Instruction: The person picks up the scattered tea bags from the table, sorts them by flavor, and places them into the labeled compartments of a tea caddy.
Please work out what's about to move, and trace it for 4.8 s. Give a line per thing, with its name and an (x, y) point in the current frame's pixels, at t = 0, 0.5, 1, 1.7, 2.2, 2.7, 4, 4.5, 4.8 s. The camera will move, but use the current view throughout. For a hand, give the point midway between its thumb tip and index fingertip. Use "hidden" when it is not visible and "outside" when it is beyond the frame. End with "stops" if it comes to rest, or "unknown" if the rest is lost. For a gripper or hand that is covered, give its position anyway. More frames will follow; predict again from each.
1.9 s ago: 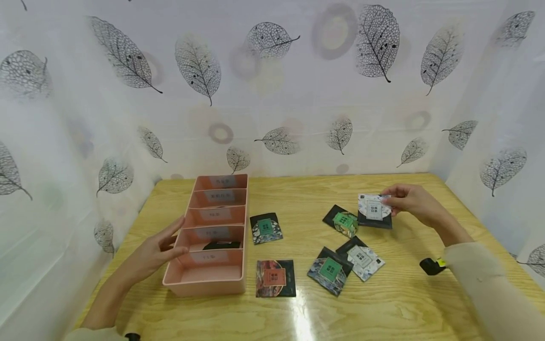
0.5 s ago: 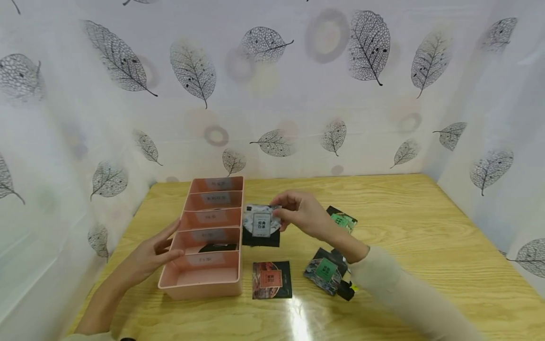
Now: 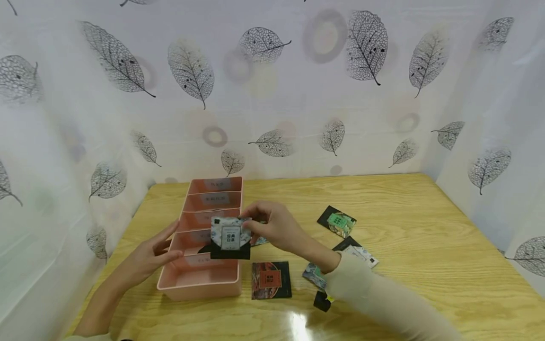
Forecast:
white and black tea bag: (231, 238) (210, 251) (209, 265) (202, 277) (202, 278) (208, 276) stops
right hand: (240, 224) (224, 248) (222, 273) (214, 282) (215, 277) (254, 243) (341, 214) (338, 222) (335, 220)

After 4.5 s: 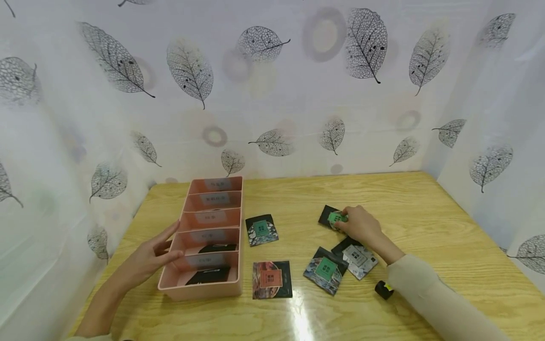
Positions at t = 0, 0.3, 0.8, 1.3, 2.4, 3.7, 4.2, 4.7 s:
light green and black tea bag: (333, 219) (333, 218) (331, 219) (331, 219) (329, 212) (298, 203) (272, 196) (249, 188)
right hand: (338, 221) (335, 219) (334, 217) (343, 218) (339, 206) (304, 190) (277, 182) (257, 175)

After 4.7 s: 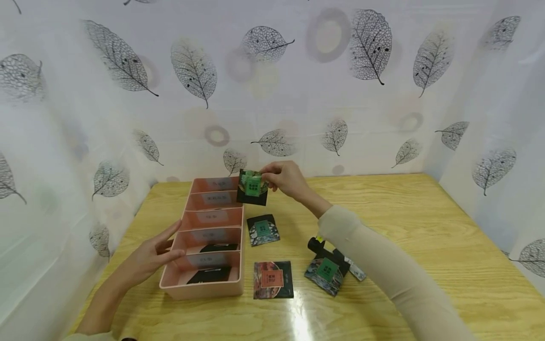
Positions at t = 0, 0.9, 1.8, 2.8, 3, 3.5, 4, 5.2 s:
light green and black tea bag: (252, 188) (229, 170) (220, 189) (220, 190) (220, 190) (220, 190) (220, 190) hidden
right hand: (260, 175) (236, 167) (233, 190) (260, 179) (269, 182) (289, 200) (307, 225) (319, 273)

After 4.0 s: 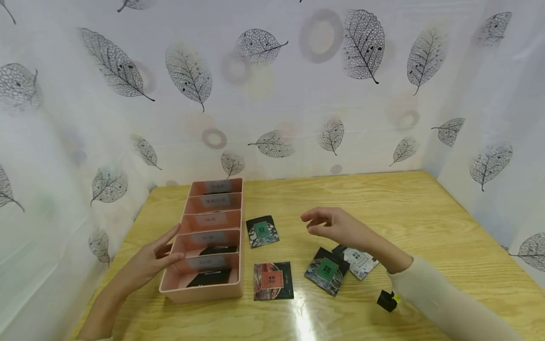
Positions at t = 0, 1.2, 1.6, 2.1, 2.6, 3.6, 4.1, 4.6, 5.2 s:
dark tea bag with green label: (327, 271) (321, 272) (317, 264) (317, 264) (315, 264) (314, 246) (302, 228) (277, 220) (235, 207)
right hand: (304, 225) (318, 273) (312, 264) (315, 247) (314, 259) (317, 233) (308, 214) (285, 205) (245, 195)

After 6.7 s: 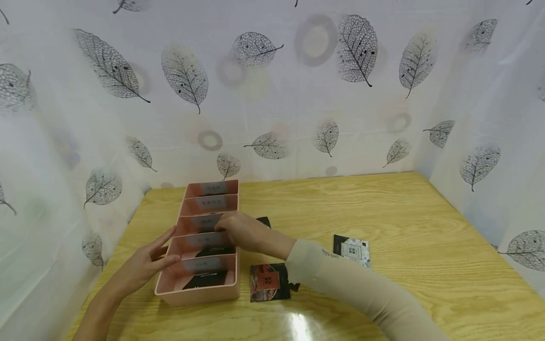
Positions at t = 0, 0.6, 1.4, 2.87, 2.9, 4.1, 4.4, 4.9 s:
white and black tea bag: (352, 249) (352, 249) (352, 249) (346, 249) (347, 249) (342, 252) (339, 251) (337, 246)
right hand: (218, 230) (239, 206) (305, 215) (345, 252) (345, 252) (347, 256) (343, 255) (343, 238)

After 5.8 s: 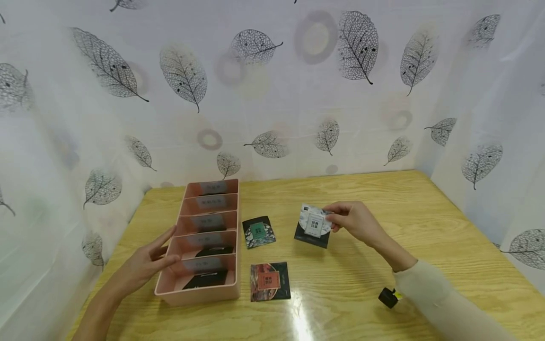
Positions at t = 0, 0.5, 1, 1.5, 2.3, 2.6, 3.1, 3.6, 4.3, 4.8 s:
white and black tea bag: (313, 226) (285, 225) (256, 228) (224, 235) (200, 269) (196, 280) (199, 280) (202, 279) (207, 277) (207, 277)
right hand: (325, 215) (296, 214) (265, 213) (234, 221) (204, 278) (205, 285) (208, 287) (212, 276) (252, 215) (261, 222)

